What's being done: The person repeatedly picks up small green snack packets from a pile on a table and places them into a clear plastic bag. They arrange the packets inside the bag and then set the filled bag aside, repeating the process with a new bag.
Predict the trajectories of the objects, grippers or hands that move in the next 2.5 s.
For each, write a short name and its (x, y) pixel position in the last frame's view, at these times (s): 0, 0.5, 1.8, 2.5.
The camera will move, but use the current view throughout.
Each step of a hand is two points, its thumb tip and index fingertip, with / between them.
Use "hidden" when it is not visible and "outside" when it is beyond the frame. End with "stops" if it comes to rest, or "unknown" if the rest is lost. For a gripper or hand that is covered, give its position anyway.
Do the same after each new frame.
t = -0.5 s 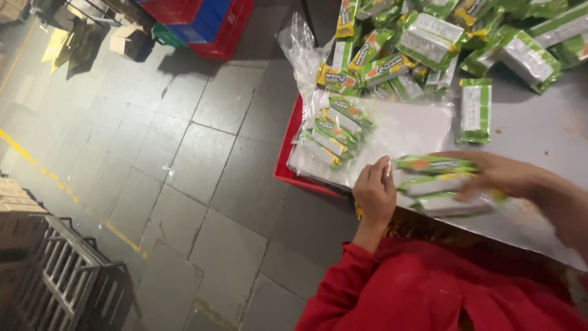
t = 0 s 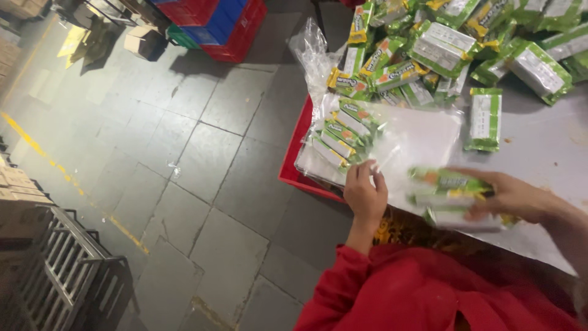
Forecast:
bunch of green snack packets: (455, 199) (395, 150) (373, 158) (364, 163)
green snack packet: (484, 119) (484, 119) (490, 86) (503, 159)
left hand: (377, 169)/(376, 161) (369, 164)/(369, 150) (398, 162)/(381, 147) (389, 172)/(381, 160)
right hand: (460, 218)/(447, 169) (397, 152)/(393, 140) (486, 107)/(487, 75) (509, 186)/(515, 146)

